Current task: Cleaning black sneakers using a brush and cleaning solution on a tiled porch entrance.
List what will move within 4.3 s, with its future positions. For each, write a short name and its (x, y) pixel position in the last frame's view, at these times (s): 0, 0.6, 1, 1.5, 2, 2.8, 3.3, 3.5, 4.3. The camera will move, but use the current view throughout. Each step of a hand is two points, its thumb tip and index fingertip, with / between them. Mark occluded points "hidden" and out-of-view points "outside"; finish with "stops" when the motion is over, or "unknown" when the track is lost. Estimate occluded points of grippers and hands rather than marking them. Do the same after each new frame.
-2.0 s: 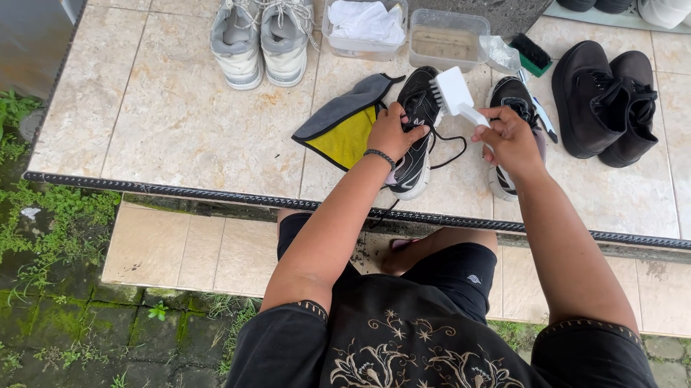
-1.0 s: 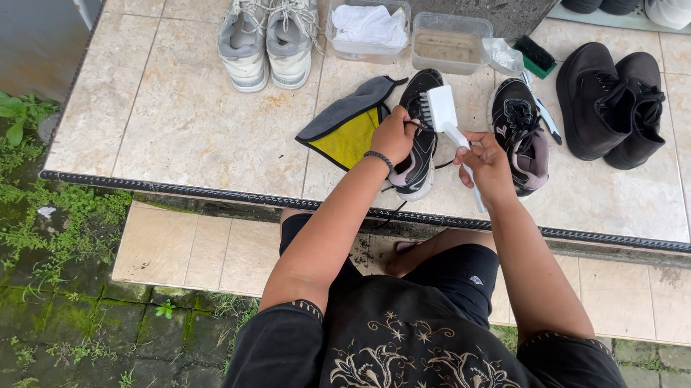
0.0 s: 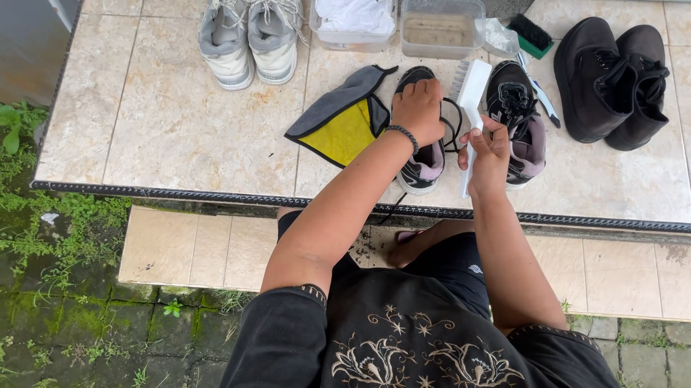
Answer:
white long-handled scrub brush: (472, 114) (476, 108) (479, 105) (483, 99) (482, 51) (483, 121) (461, 111) (453, 122) (450, 140)
black sneaker with pink lining: (419, 131) (421, 136) (410, 124) (433, 139) (442, 135) (444, 133) (414, 124) stops
left hand: (436, 119)/(437, 101) (453, 76)/(463, 73) (470, 71)/(479, 66) (437, 60)/(439, 57) (471, 104)/(470, 110) (391, 74)/(372, 87) (427, 119)/(412, 106) (420, 120)/(413, 109) (417, 117)/(409, 109)
right hand: (478, 129)/(480, 121) (477, 120)/(481, 113) (464, 116)/(483, 110) (464, 109)/(488, 99) (460, 73)/(486, 43) (457, 140)/(489, 121) (461, 121)/(468, 109) (458, 131)/(460, 117) (459, 148)/(455, 135)

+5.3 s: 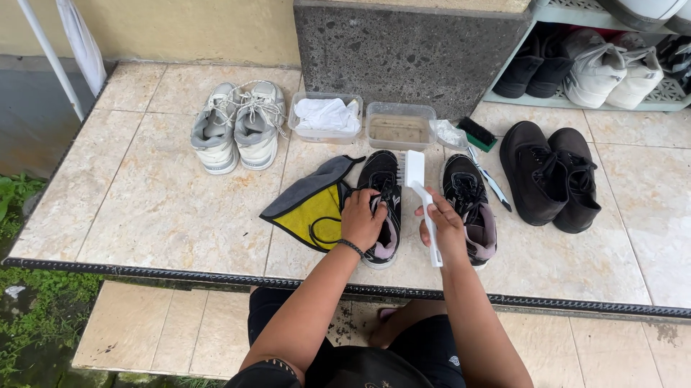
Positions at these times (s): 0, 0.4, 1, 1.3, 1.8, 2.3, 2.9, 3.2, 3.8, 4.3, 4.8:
white long-handled scrub brush: (422, 196) (428, 230) (425, 217) (411, 219) (410, 204) (425, 201) (418, 193) (424, 241) (426, 235) (425, 238) (412, 219)
left hand: (383, 203)/(376, 196) (381, 203)/(376, 196) (380, 203)/(376, 195) (377, 202)/(376, 196) (378, 203)/(376, 197) (377, 205)/(377, 198) (378, 206)/(377, 198) (378, 205)/(376, 197) (362, 197)/(367, 198) (388, 208)/(375, 207) (383, 201)/(377, 206)
right hand: (431, 207)/(427, 190) (438, 242)/(433, 223) (435, 230)/(430, 211) (419, 230)/(415, 212) (417, 213)/(414, 196) (433, 212)/(430, 193) (425, 205)/(424, 186) (435, 254)/(429, 234) (435, 247)/(431, 228) (434, 250)/(428, 231) (418, 227)/(415, 211)

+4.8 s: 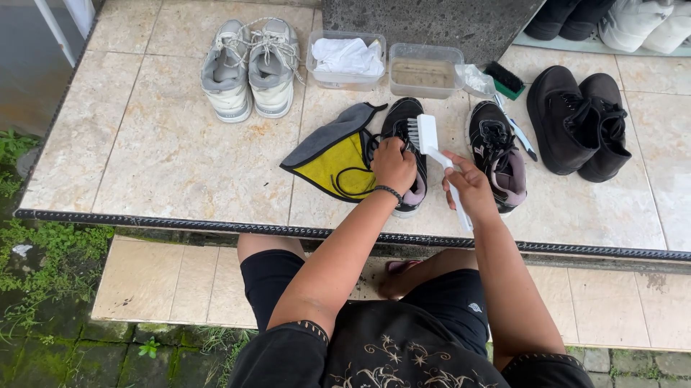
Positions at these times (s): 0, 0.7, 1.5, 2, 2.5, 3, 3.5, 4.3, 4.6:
white long-handled scrub brush: (442, 162) (456, 188) (457, 149) (458, 166) (451, 168) (454, 171) (450, 171) (449, 178) (440, 136)
left hand: (408, 145)/(400, 152) (405, 149)/(400, 152) (407, 150)/(404, 155) (401, 146)/(397, 154) (407, 143)/(399, 157) (401, 146)/(399, 155) (399, 147)/(399, 154) (387, 138)/(386, 142) (391, 140)/(388, 145)
right hand: (448, 170)/(444, 153) (466, 198)/(459, 180) (463, 162)/(460, 144) (467, 178)/(462, 159) (457, 181)/(455, 160) (459, 184)/(457, 165) (456, 186)/(454, 165) (457, 188)/(450, 169) (448, 143)/(444, 127)

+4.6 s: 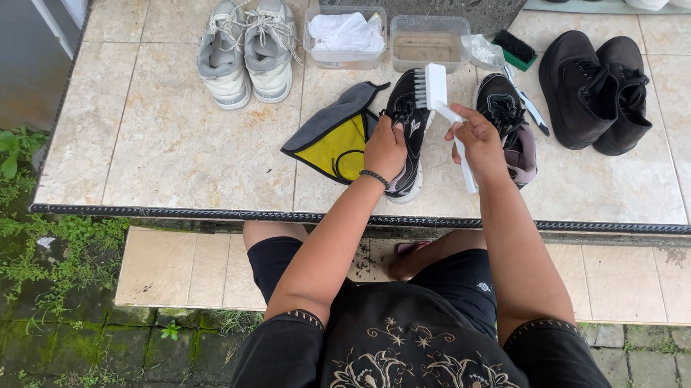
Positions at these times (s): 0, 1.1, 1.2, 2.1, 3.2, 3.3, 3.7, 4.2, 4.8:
white long-handled scrub brush: (449, 116) (465, 119) (466, 104) (484, 125) (470, 127) (470, 135) (463, 134) (449, 170) (453, 185)
black sneaker with pink lining: (407, 135) (409, 135) (418, 136) (425, 138) (419, 139) (414, 137) (411, 136) stops
left hand: (398, 123)/(395, 128) (402, 132)/(397, 130) (414, 134)/(408, 134) (419, 137)/(413, 134) (415, 134)/(409, 131) (405, 131)/(399, 130) (403, 130)/(394, 125) (399, 125)/(396, 120) (393, 124)/(388, 119)
right hand: (457, 124)/(453, 107) (470, 132)/(469, 111) (469, 114)/(469, 93) (488, 138)/(489, 116) (470, 141)/(472, 120) (471, 148)/(471, 128) (463, 145)/(463, 127) (459, 179)/(454, 163) (463, 194)/(457, 179)

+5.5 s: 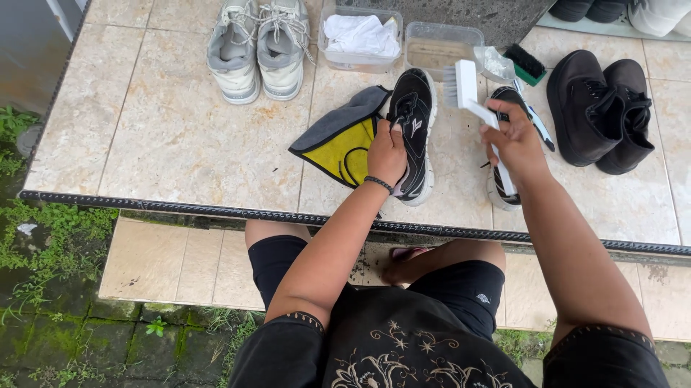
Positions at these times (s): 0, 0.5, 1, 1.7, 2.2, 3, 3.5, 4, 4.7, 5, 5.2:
white long-handled scrub brush: (483, 114) (452, 56) (455, 52) (475, 45) (453, 212) (466, 217) (471, 217) (470, 206) (471, 175) (466, 200) (468, 175)
left hand: (395, 125)/(397, 127) (404, 131)/(399, 136) (400, 129)/(396, 135) (402, 129)/(399, 136) (398, 126)/(392, 122) (410, 130)/(409, 136) (405, 128)/(407, 136) (413, 127)/(412, 139) (409, 126)/(409, 142) stops
right hand: (485, 127)/(487, 104) (451, 64)/(454, 53) (455, 60)/(459, 47) (480, 50)/(482, 45) (467, 223)/(461, 211) (479, 230)/(474, 212) (481, 233)/(477, 212) (482, 226)/(477, 201) (478, 197)/(478, 169) (475, 220)/(470, 193) (476, 198)/(474, 171)

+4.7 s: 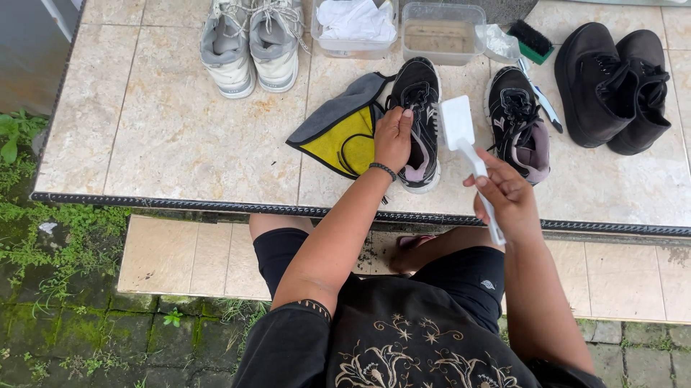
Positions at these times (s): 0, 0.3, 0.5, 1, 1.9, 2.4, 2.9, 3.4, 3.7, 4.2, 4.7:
white long-handled scrub brush: (472, 158) (468, 184) (469, 159) (456, 149) (470, 164) (460, 183) (474, 196) (479, 193) (461, 166) (456, 163) (466, 165)
left hand: (407, 110)/(409, 127) (402, 110)/(404, 126) (404, 110)/(406, 126) (399, 111)/(405, 126) (402, 108)/(397, 110) (397, 107)/(386, 107) (394, 109)/(398, 121) (393, 110)/(395, 128) stops
right hand: (480, 181)/(479, 151) (477, 205)/(471, 177) (478, 182)/(476, 153) (465, 172)/(463, 144) (479, 185)/(477, 158) (476, 203)/(469, 176) (489, 217)/(479, 190) (495, 213)/(480, 184) (475, 184)/(460, 157) (474, 179)/(458, 153) (482, 181)/(467, 155)

